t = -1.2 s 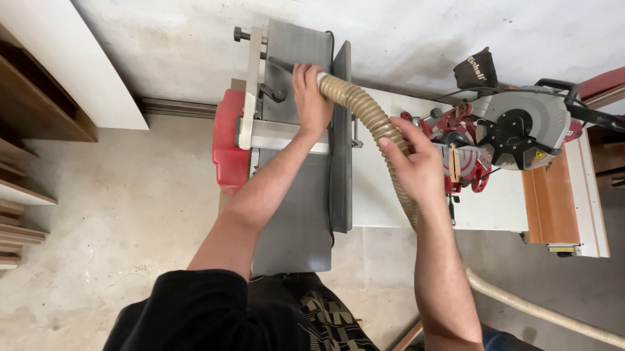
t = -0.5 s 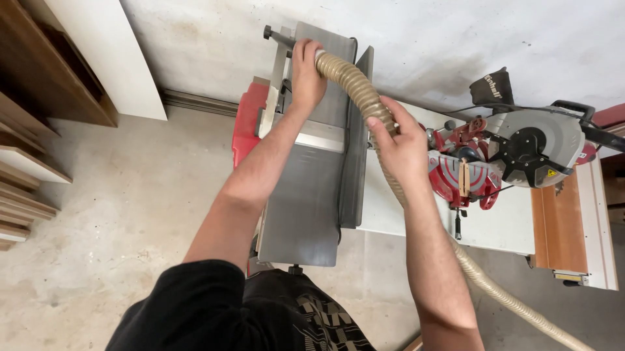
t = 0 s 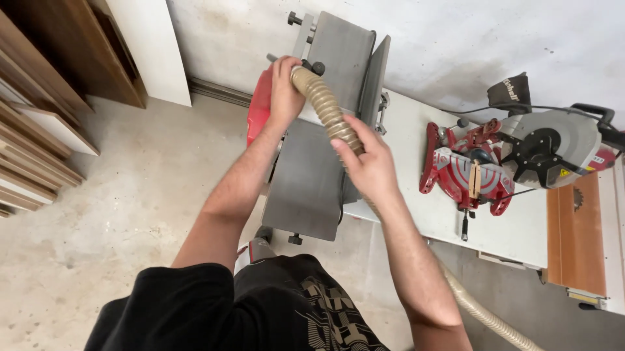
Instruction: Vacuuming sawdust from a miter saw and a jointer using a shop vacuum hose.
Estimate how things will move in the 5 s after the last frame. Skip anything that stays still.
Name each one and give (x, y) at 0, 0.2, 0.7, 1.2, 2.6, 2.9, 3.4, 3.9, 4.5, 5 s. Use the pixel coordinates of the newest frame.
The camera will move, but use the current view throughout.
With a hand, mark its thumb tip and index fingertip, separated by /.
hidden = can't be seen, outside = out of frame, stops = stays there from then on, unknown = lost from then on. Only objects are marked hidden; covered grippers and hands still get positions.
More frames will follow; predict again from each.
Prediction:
ribbed beige vacuum hose with black nozzle: (314, 90) (300, 131) (336, 174) (349, 173) (473, 225) (427, 192) (475, 152) (467, 125) (448, 156) (440, 134)
left hand: (300, 88)/(301, 66) (295, 118)/(286, 98) (330, 150)/(331, 132) (340, 160)/(340, 140) (391, 231)/(387, 219) (395, 243)/(392, 231) (407, 223)/(402, 212) (426, 192)/(420, 181) (408, 194)/(403, 184) (428, 177)/(426, 161)
right hand: (337, 144)/(347, 119) (321, 191)/(331, 161) (349, 260)/(363, 234) (360, 248)/(382, 216) (478, 242)/(466, 212) (426, 207)/(425, 183) (479, 166)/(466, 145) (477, 138)/(460, 120) (450, 166)/(446, 145) (441, 146)/(437, 126)

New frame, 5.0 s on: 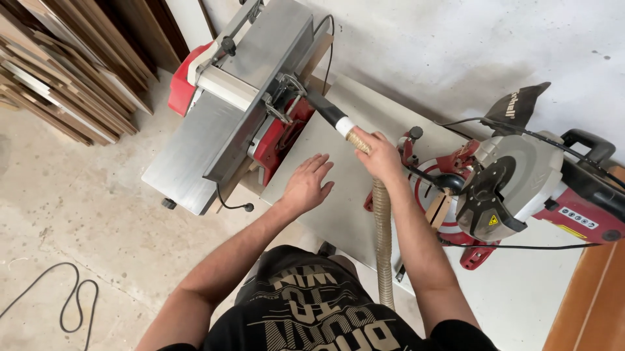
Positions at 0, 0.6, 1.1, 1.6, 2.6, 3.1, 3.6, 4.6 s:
ribbed beige vacuum hose with black nozzle: (356, 138) (353, 102) (344, 105) (310, 283) outside outside outside outside
left hand: (331, 184)/(330, 165) (265, 189)/(256, 173) (254, 213)/(245, 199) (295, 290)/(303, 271) outside outside outside outside
right hand: (357, 153)/(353, 128) (351, 114)/(353, 94) (340, 118)/(341, 99) (295, 283)/(322, 273) outside outside outside outside

